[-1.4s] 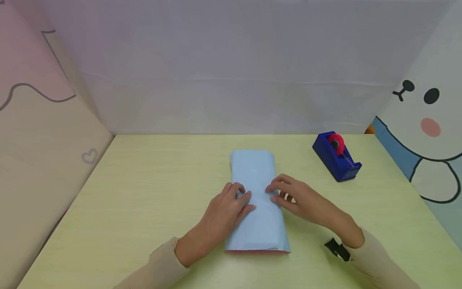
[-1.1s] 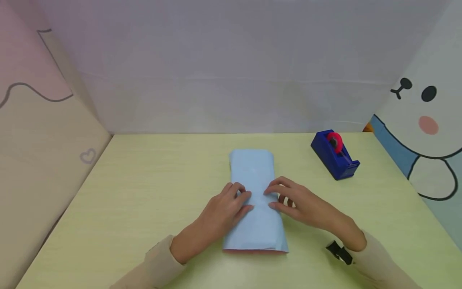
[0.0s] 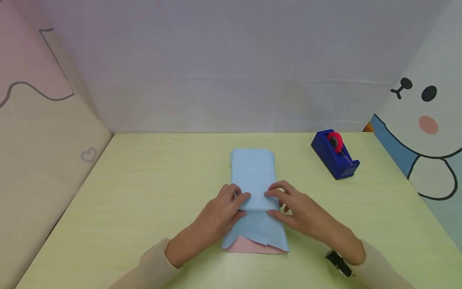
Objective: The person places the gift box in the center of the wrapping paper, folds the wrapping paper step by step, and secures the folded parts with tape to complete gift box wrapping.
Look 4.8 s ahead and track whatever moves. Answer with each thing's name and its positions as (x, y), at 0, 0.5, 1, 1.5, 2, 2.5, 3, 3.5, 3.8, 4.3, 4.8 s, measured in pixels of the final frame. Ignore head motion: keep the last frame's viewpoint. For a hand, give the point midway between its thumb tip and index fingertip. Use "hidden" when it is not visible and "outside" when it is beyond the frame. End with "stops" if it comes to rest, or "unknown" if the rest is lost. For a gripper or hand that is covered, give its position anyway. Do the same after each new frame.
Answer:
left hand: (246, 206) (245, 205) (243, 204) (239, 202) (239, 203) (232, 204) (234, 205) (237, 201) (240, 198) (253, 199) (253, 198)

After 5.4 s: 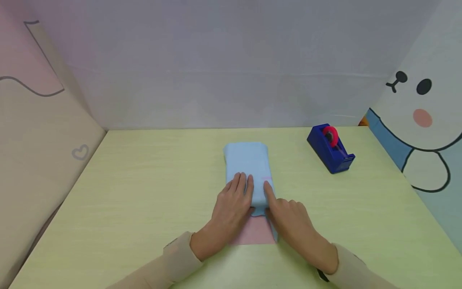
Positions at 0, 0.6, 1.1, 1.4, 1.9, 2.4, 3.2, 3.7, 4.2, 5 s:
left hand: (251, 193) (254, 193) (248, 188) stops
right hand: (267, 197) (264, 197) (266, 197) (267, 197) (275, 210) (279, 221) (276, 221) (277, 218) (274, 220) (263, 222)

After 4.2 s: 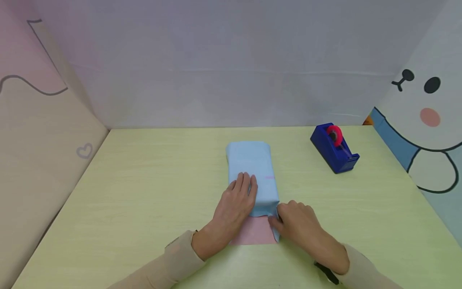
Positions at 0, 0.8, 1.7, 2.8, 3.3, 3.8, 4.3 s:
right hand: (277, 221) (265, 222) (262, 222) (257, 223) (257, 227) (254, 239) (256, 225)

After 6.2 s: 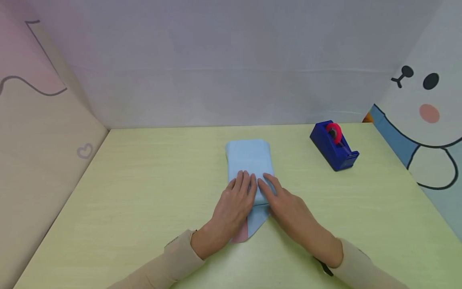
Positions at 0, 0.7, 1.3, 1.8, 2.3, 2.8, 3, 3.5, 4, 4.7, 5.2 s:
left hand: (250, 184) (251, 184) (247, 187) (241, 196) (233, 199) (228, 213) (228, 212) (229, 212) (228, 212) (234, 222) (239, 219)

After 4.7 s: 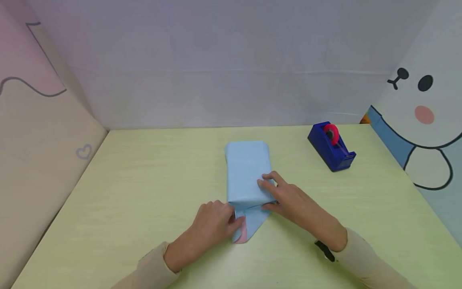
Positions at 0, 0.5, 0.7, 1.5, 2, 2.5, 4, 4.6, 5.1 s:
left hand: (233, 222) (237, 218) (241, 219) (239, 217) (244, 213) (245, 217) (253, 217) (251, 219) (252, 222)

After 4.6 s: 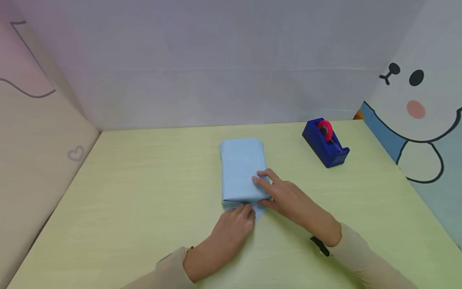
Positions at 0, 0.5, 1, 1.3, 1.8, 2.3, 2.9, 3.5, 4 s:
left hand: (246, 217) (247, 221) (249, 220) (246, 212) (245, 221) (243, 227) (250, 237) (244, 216) (244, 214)

